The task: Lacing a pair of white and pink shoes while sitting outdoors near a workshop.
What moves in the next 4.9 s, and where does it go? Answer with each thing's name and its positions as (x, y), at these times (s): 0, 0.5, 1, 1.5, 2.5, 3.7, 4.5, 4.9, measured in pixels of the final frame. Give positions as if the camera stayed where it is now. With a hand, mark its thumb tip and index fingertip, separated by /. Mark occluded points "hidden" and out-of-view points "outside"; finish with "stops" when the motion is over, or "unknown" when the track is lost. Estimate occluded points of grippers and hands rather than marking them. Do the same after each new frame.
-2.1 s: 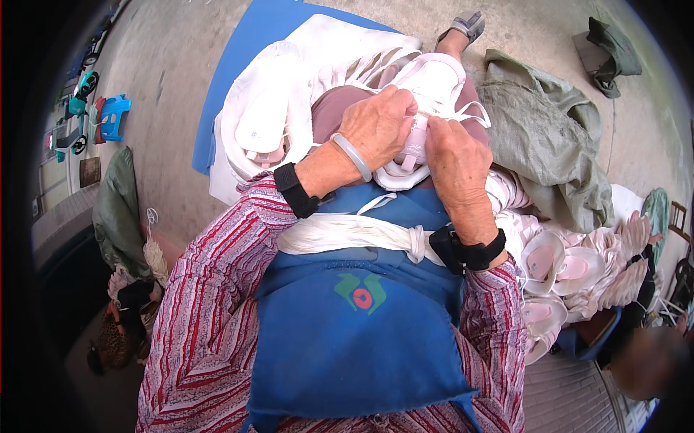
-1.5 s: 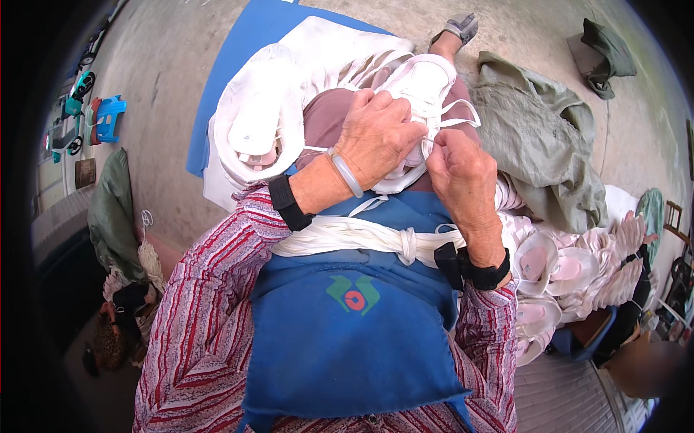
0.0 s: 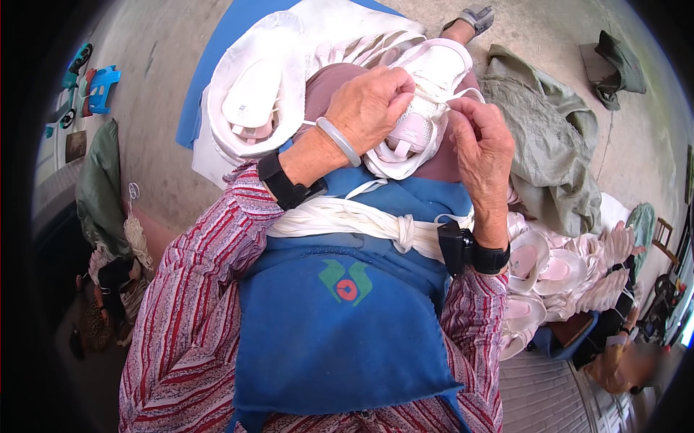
white and pink sneaker: (419, 108) (420, 108) (419, 109) (426, 108) (421, 111) (404, 108) stops
white shoelace: (436, 100) (444, 106) (432, 97) (427, 91) (428, 94) (420, 89) (410, 84) (407, 89)
left hand: (408, 98)/(404, 92) (409, 100)/(406, 93) (403, 97)/(401, 91) (407, 100)/(405, 96) (404, 101)/(403, 94) (402, 106)/(401, 99) (335, 58)/(345, 78) (278, 18)/(285, 36)
right hand: (454, 117)/(454, 107) (490, 107)/(491, 112) (437, 113)/(440, 110) (438, 113)/(441, 113) (427, 112)/(429, 112) (425, 111)/(427, 98) (366, 160)/(378, 128) (383, 153)/(384, 150)

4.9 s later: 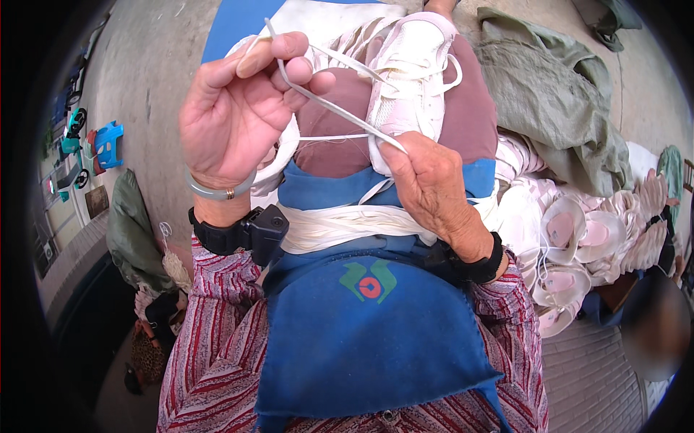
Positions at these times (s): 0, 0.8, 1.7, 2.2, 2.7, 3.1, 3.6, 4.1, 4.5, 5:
white shoelace: (385, 82) (407, 87) (418, 86) (422, 89) (417, 82) (414, 84) (411, 80) (413, 80) (412, 85) (430, 101)
left hand: (224, 57)/(236, 73) (102, 168)/(103, 155) (401, 82)/(384, 81) (403, 89)/(397, 79) (391, 97)/(394, 89) (376, 100)/(386, 95) (381, 111)/(391, 99) (381, 109)/(396, 90) (385, 116)/(388, 104) (406, 104)/(419, 89)
right hand: (384, 153)/(385, 148) (567, 139)/(549, 139) (433, 114)/(441, 96) (428, 119)/(440, 95) (432, 118)/(437, 107) (432, 121)/(433, 112) (428, 114)/(429, 106) (433, 112)/(430, 100) (438, 111)/(433, 104) (448, 109)/(441, 113)

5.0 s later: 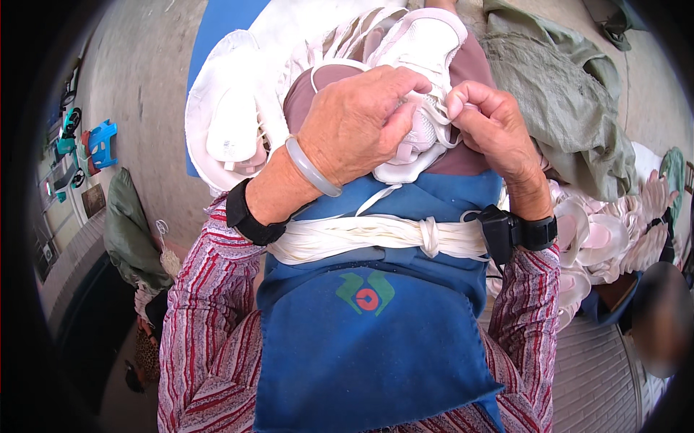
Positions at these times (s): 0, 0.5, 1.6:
white shoelace: (434, 103) (439, 107) (436, 87)
left hand: (406, 107)/(421, 91) (407, 136)/(398, 123) (430, 80)/(428, 68)
right hand: (453, 112)/(445, 117) (484, 112)/(476, 112) (443, 95)/(433, 92)

